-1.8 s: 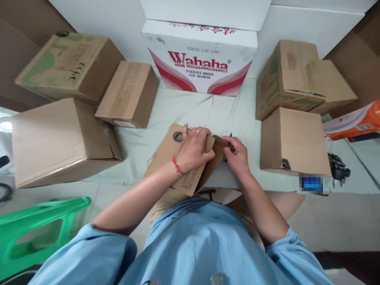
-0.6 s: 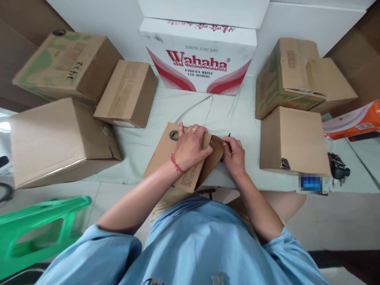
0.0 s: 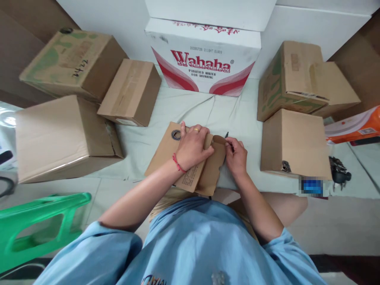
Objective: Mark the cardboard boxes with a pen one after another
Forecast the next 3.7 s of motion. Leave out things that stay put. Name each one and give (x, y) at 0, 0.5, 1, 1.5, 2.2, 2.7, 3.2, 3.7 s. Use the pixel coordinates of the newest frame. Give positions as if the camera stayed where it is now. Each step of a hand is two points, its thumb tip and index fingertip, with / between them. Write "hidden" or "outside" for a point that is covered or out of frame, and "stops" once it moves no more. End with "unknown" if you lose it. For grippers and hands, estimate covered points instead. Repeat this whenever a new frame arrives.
small flap-lid cardboard box with printed text: (183, 158) (183, 159) (183, 159) (185, 159) (184, 160) (181, 163) (182, 159) (176, 156)
left hand: (211, 147)/(209, 137) (211, 147)/(209, 137) (210, 147)/(209, 138) (211, 147)/(209, 139) (211, 147)/(221, 136) (211, 147)/(219, 138) (211, 147)/(218, 139) (198, 133)/(206, 127)
right hand: (227, 143)/(222, 141) (227, 144)/(221, 141) (228, 144)/(220, 141) (227, 144)/(218, 140) (220, 181)/(219, 166) (200, 195)/(196, 198) (220, 164)/(222, 154) (205, 147)/(206, 135)

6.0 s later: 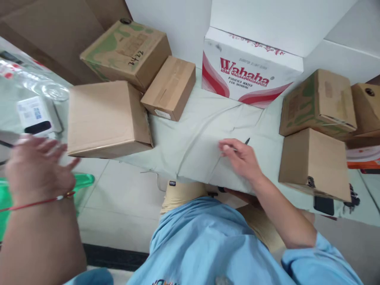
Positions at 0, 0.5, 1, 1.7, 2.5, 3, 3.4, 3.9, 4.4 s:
taped cardboard box with a torn corner: (108, 119) (155, 145) (229, 166) (212, 170) (222, 176) (228, 182) (228, 182) (247, 156) (239, 162)
right hand: (222, 146)/(216, 143) (190, 168)/(183, 156) (242, 183)/(231, 182) unknown

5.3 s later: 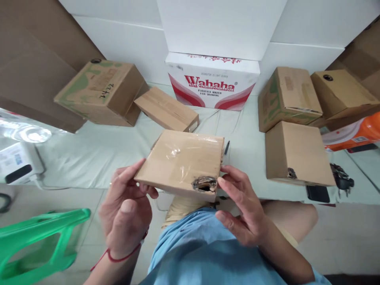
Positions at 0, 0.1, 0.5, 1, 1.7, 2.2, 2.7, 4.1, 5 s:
taped cardboard box with a torn corner: (183, 164) (181, 163) (189, 165) (194, 169) (202, 160) (200, 160) (200, 159) (200, 161) hidden
black pen with a clear barrel: (227, 148) (227, 148) (229, 147) (268, 154) (264, 200) (248, 188) (257, 187) (263, 185) (239, 172)
left hand: (128, 197)/(138, 161) (155, 182)/(139, 159) (180, 201)/(169, 169) (218, 205)/(186, 173) (221, 192)/(196, 163) (220, 192)/(194, 163) stops
right hand: (221, 218)/(220, 182) (224, 198)/(220, 176) (231, 155)/(229, 155) (257, 151)/(260, 153) (220, 193)/(214, 201) (206, 183)/(202, 190) (214, 185)/(209, 195) (217, 182)/(213, 190) (324, 208)/(335, 203)

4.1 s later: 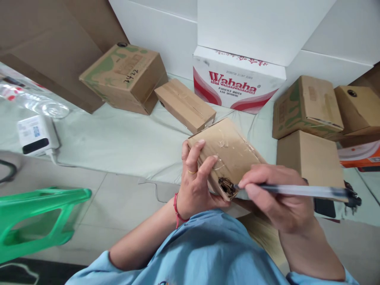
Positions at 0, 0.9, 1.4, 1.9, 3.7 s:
taped cardboard box with a torn corner: (223, 158) hidden hidden (237, 152) (212, 143)
black pen with a clear barrel: (297, 191) (250, 177) stops
black smartphone: (324, 207) (324, 207) (323, 202) (339, 216) (287, 197)
right hand: (249, 182)/(244, 188) (332, 223)/(343, 220) (309, 196)/(331, 200) (324, 218)/(343, 221) (272, 214)/(300, 193)

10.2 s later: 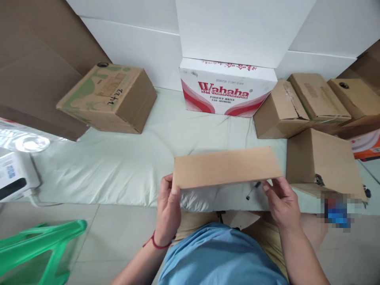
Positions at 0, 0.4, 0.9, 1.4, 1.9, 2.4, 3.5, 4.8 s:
long narrow cardboard box: (227, 168) (212, 168) (211, 183) (217, 180) (238, 183) (216, 190) (211, 194) (231, 200)
black pen with a clear barrel: (254, 190) (254, 190) (254, 190) (254, 190) (254, 190) (254, 190) (254, 190) (253, 153)
left hand: (176, 184)/(181, 179) (161, 175)/(166, 177) (159, 182)/(164, 178) (169, 187)/(168, 176) (183, 235)/(191, 190) (174, 178)/(174, 170) (197, 178)/(190, 156) (226, 192)/(218, 169)
right hand: (264, 185)/(268, 171) (260, 198)/(264, 182) (268, 188)/(268, 172) (271, 179)/(255, 177) (279, 184)/(268, 169) (264, 207)/(261, 182) (247, 218)/(237, 215) (234, 148)/(234, 153)

